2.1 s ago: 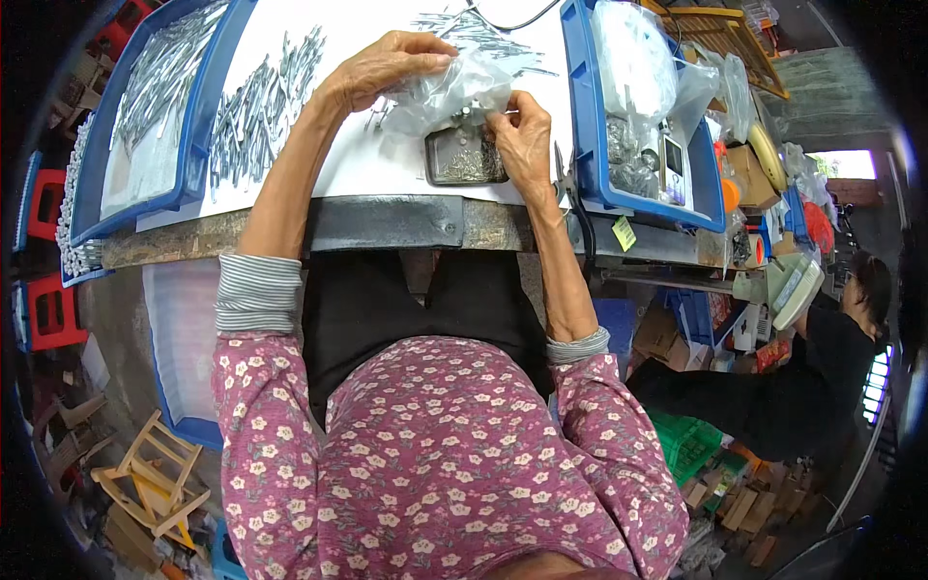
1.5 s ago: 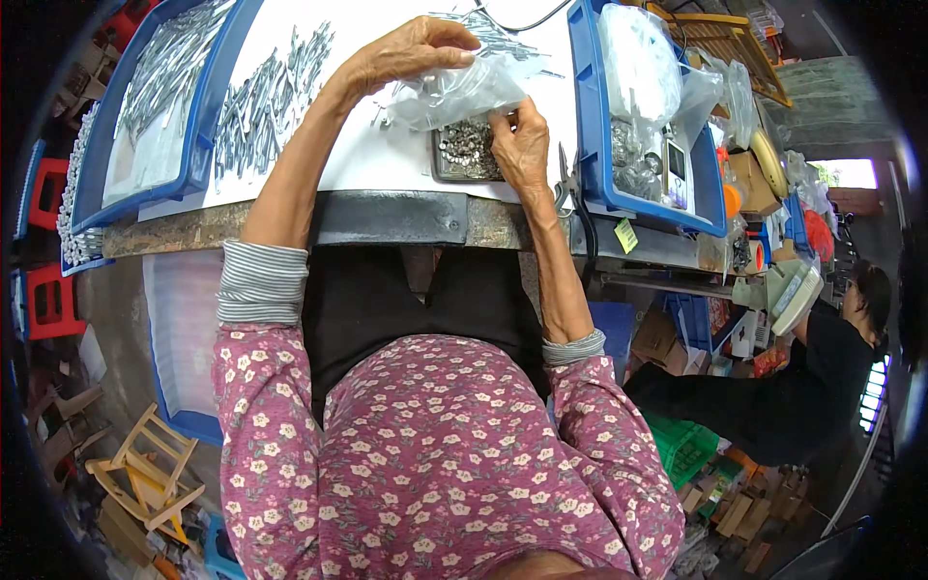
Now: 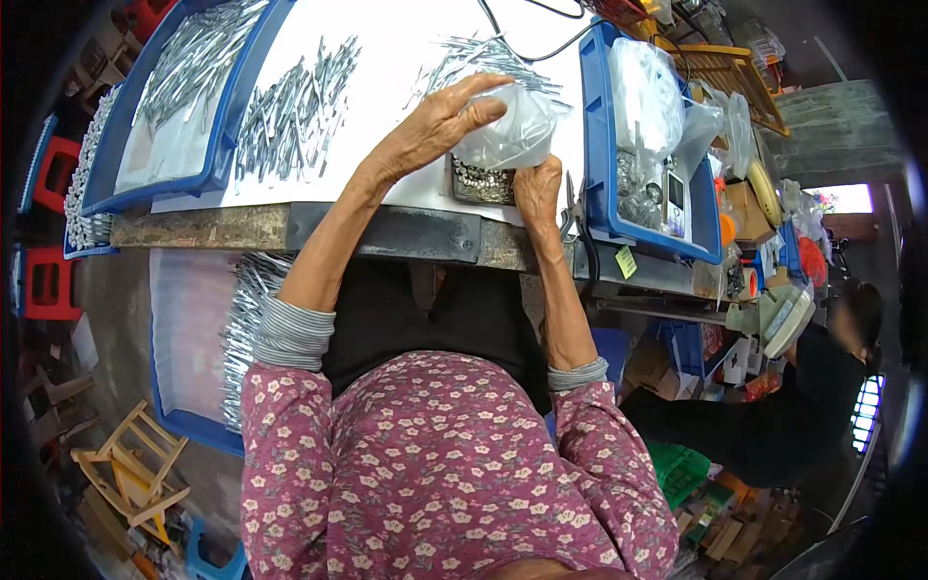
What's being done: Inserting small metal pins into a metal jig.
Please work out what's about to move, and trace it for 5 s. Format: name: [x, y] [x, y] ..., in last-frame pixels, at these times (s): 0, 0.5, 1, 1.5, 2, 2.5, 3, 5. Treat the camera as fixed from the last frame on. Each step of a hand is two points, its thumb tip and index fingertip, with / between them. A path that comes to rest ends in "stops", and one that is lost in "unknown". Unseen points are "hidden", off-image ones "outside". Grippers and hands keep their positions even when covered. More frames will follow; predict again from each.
clear plastic bag: [508, 128] [504, 122] [489, 102] [508, 130] [504, 117] [488, 107] [522, 109] hidden
left hand: [502, 112]/[513, 88] [484, 100]/[498, 79] [450, 68]/[474, 69] [478, 102]/[499, 88] [469, 91]/[491, 84] [420, 73]/[444, 74] [392, 83]/[438, 79] [447, 168]/[452, 144]
right hand: [515, 143]/[516, 144] [517, 144]/[513, 145] [524, 138]/[523, 131] [483, 148]/[470, 134] [489, 149]/[489, 134] [526, 161]/[545, 140] [579, 171]/[578, 165] [522, 186]/[520, 172]

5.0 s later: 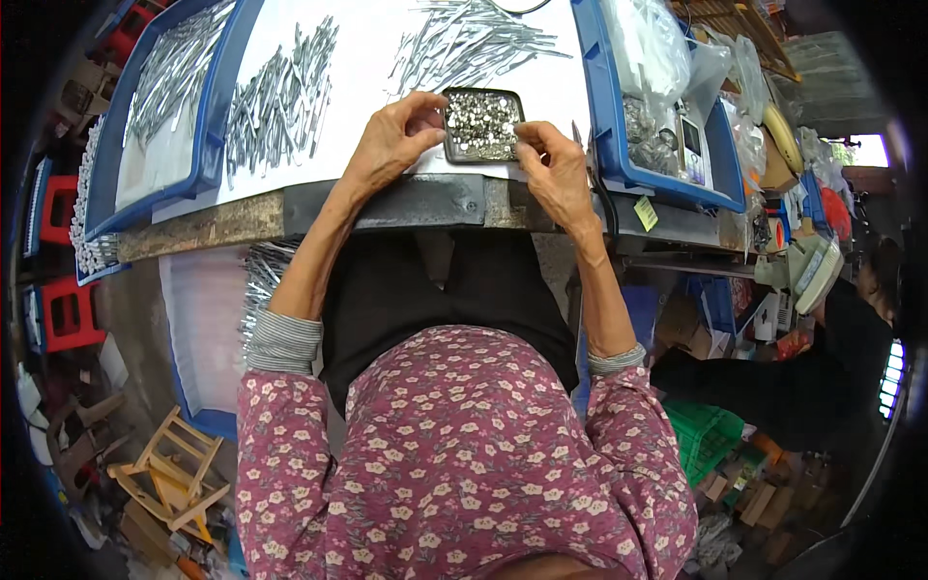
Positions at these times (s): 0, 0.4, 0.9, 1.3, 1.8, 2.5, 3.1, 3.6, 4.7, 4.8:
square metal tin of small pins: [483, 125] [487, 125] [503, 125] [508, 127] stops
bunch of flat metal strips: [467, 43] [467, 43] [467, 43] [467, 43] [467, 43] [467, 43] [467, 43] [473, 43] [444, 65] [444, 65]
left hand: [441, 132]/[444, 107] [452, 131]/[448, 99] [471, 129]/[471, 91] [412, 103]/[417, 88] [404, 130]/[406, 120] [396, 130]/[403, 121] [412, 65]/[402, 41] [422, 71]/[411, 50] [430, 63]/[413, 40] [428, 62]/[412, 42]
right hand: [523, 142]/[520, 128] [509, 149]/[503, 137] [507, 154]/[507, 149] [507, 159]/[506, 154] [461, 151]/[464, 148] [447, 153]/[448, 143] [477, 120]/[486, 116] [537, 89]/[537, 86] [488, 68]/[472, 32] [485, 71]/[468, 34]

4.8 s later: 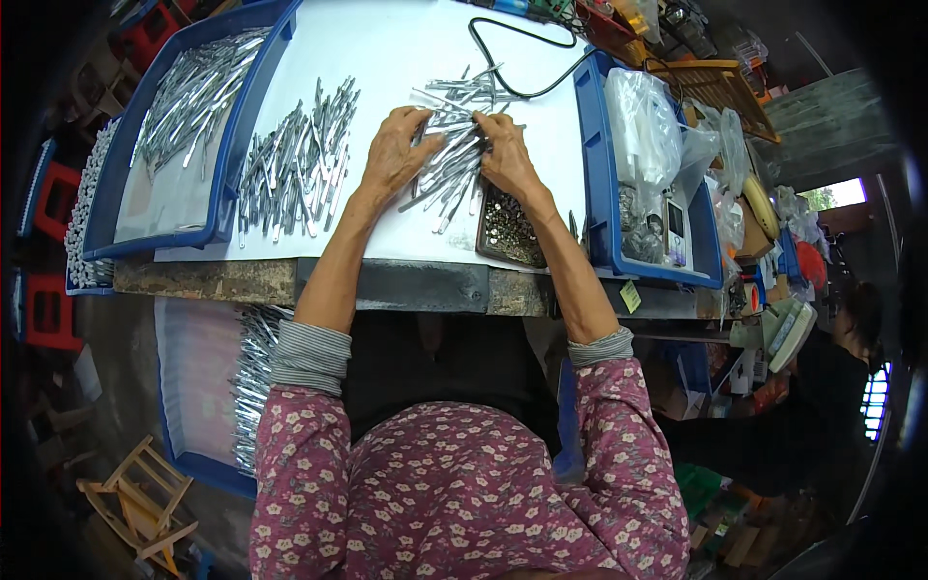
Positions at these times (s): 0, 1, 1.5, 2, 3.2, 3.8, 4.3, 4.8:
bunch of flat metal strips: [457, 146] [443, 159] [444, 159] [442, 171] [433, 185] [442, 200] [446, 211] [465, 208]
left hand: [442, 142]/[427, 117] [414, 130]/[409, 128] [416, 147]/[415, 127] [422, 161]/[424, 152] [404, 122]/[386, 96] [413, 153]/[407, 141] [433, 165]/[429, 153] [397, 161]/[401, 144]
right hand: [491, 153]/[479, 113] [506, 103]/[486, 79] [497, 102]/[491, 97] [495, 129]/[486, 125] [427, 120]/[404, 109] [441, 132]/[419, 132] [451, 127]/[444, 114] [649, 138]/[593, 81]

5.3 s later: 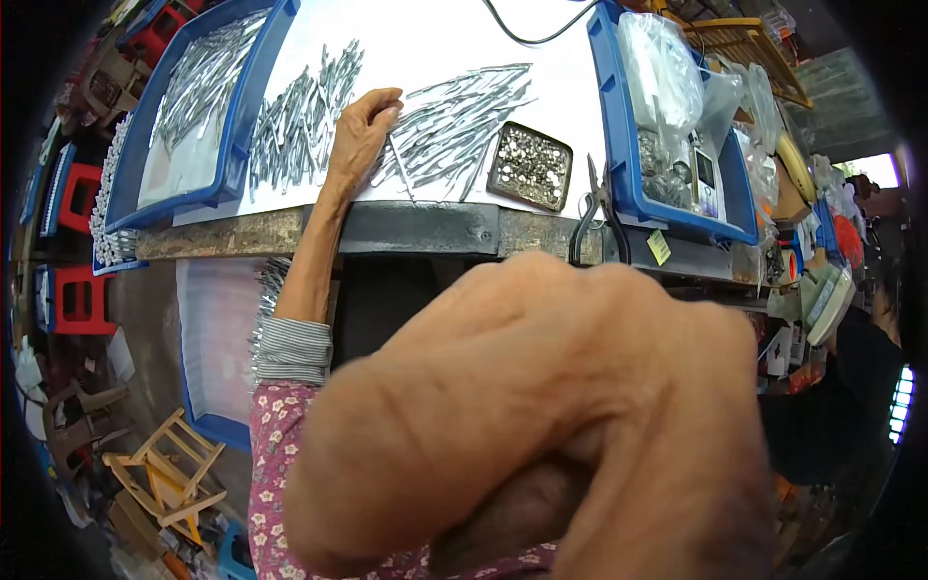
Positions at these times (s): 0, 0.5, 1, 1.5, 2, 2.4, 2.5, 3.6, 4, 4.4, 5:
left hand: [390, 113]/[395, 98] [388, 108]/[395, 96] [144, 461]/[135, 426] [185, 540]/[157, 514] [154, 561]/[136, 550] [166, 571]/[140, 559] outside/[162, 575] outside/[147, 572] outside/[154, 566] [256, 88]/[276, 8] [420, 94]/[418, 92]
right hand: [463, 547]/[373, 515] [504, 494]/[443, 489] [800, 408]/[669, 482] [849, 442]/[777, 465] [877, 351]/[798, 378] [864, 310]/[793, 325] [853, 301]/[774, 313] [850, 281]/[821, 259] [862, 335]/[840, 303] [793, 242]/[756, 195] [534, 204]/[525, 215]

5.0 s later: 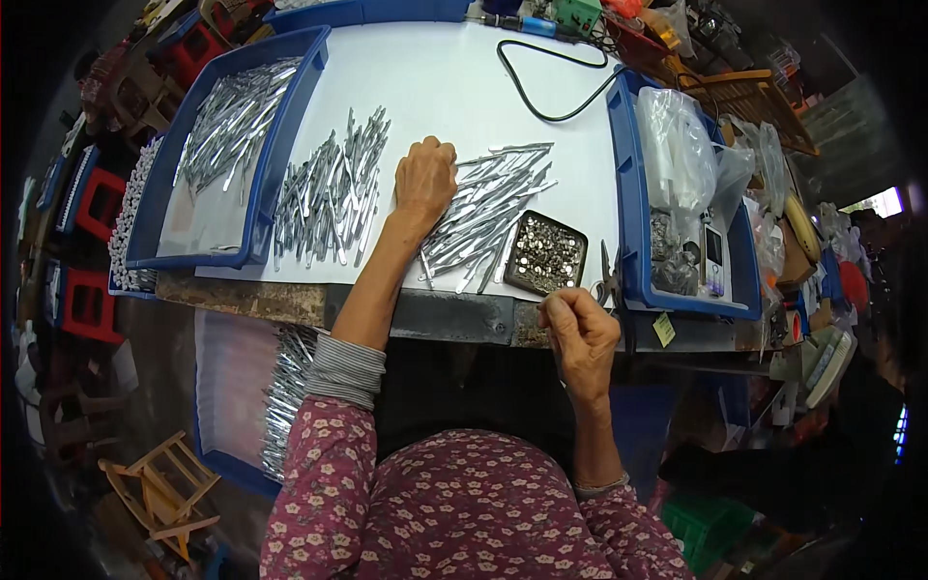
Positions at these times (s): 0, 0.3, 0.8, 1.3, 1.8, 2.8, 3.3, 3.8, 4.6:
single flat metal strip: hidden hidden [470, 163] [460, 167] [458, 173] [482, 152] [502, 244] [519, 258] [525, 266]
left hand: [450, 166]/[449, 163] [439, 160]/[440, 160] [439, 166]/[437, 156] [428, 175]/[445, 156] [439, 182]/[442, 170] [453, 169]/[455, 162] [495, 247]/[504, 240] [511, 263]/[519, 265] [515, 273]/[516, 280]
right hand: [555, 301]/[545, 310] [545, 288]/[544, 290] [562, 265]/[561, 257] [547, 287]/[549, 279] [538, 279]/[541, 275] [546, 258]/[550, 258] [546, 257]/[544, 252] [555, 248]/[549, 246] [539, 273]/[539, 267]

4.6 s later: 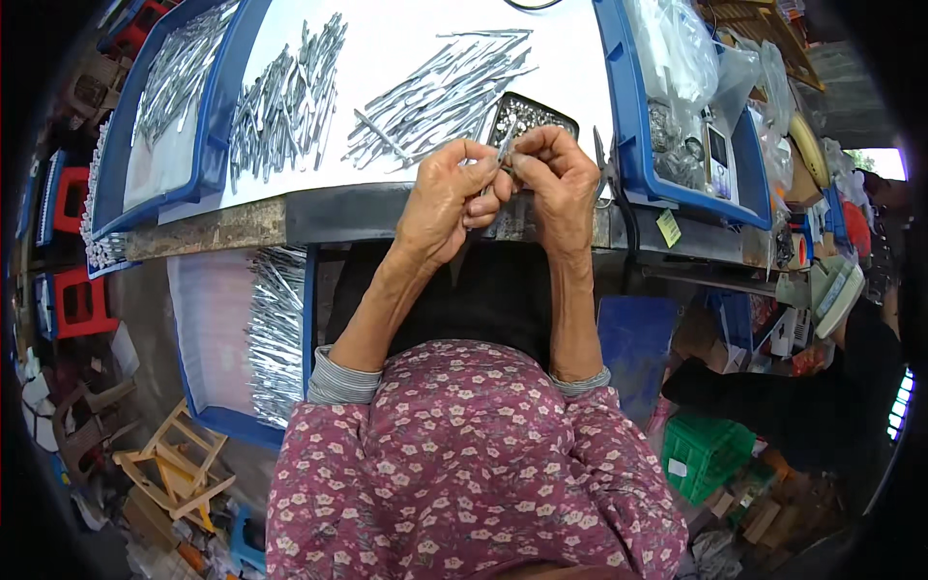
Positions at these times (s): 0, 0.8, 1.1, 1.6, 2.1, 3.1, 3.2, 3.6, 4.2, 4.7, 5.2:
single flat metal strip: [503, 148] [507, 151] [508, 151] [506, 153] [507, 150] [492, 135] [490, 133] [491, 134] [514, 127] stops
left hand: [492, 156]/[495, 164] [503, 162]/[502, 167] [500, 160]/[498, 167] [497, 162]/[496, 170] [494, 154]/[489, 160] [473, 154]/[478, 142] [470, 155]/[474, 143] [476, 152]/[481, 144] [501, 143]/[506, 135] stops
right hand: [521, 155]/[520, 149] [516, 158]/[527, 154] [518, 153]/[531, 150] [514, 155]/[528, 151] [527, 149]/[528, 128] [517, 145]/[518, 137] [513, 144]/[514, 138] [505, 147]/[511, 143] [526, 140]/[531, 138] [520, 140]/[534, 130] [524, 136]/[546, 114]

